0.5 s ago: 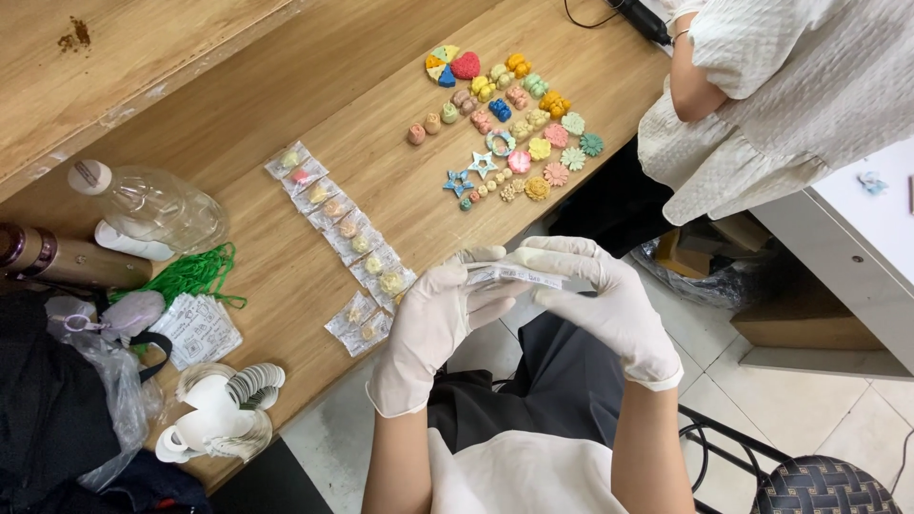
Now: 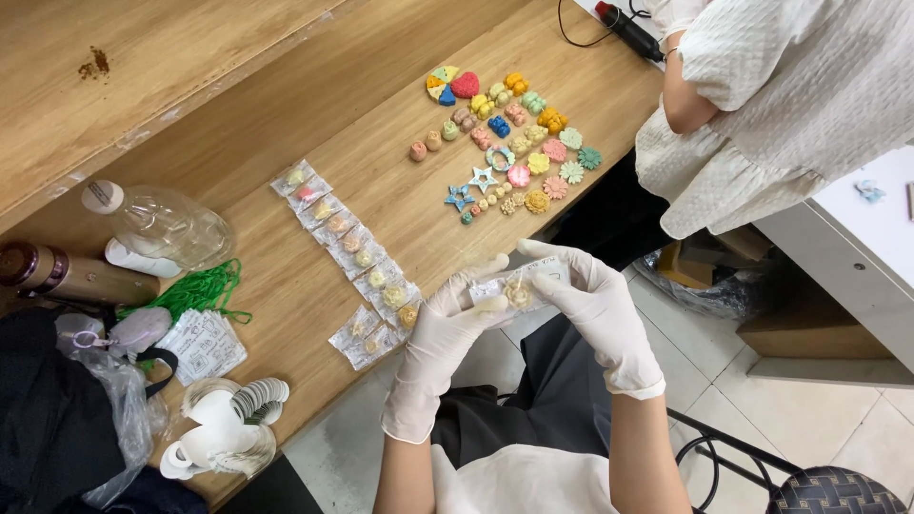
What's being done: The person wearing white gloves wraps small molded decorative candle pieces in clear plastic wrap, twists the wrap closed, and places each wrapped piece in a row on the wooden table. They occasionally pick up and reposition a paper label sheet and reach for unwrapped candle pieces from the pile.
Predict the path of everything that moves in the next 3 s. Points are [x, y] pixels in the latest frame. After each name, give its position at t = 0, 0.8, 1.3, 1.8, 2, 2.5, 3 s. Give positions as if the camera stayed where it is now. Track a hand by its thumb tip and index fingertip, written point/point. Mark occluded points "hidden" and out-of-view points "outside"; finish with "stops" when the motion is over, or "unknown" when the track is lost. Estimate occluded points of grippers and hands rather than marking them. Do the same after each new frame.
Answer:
cream flower candle in clear printed wrapper: [517, 288] [485, 281] [468, 313] [430, 358] [346, 309] [334, 290] [343, 294]
left hand: [502, 302]/[503, 265] [459, 270]/[464, 254] [450, 313]/[448, 288] [425, 357]/[427, 337] [341, 316]/[339, 305] [330, 288]/[332, 283] [339, 292]/[336, 284]
right hand: [535, 273]/[524, 254] [515, 264]/[504, 254] [489, 292]/[478, 279] [453, 333]/[446, 316] [471, 317]/[468, 304] [510, 320]/[508, 315] [509, 316]/[506, 312]

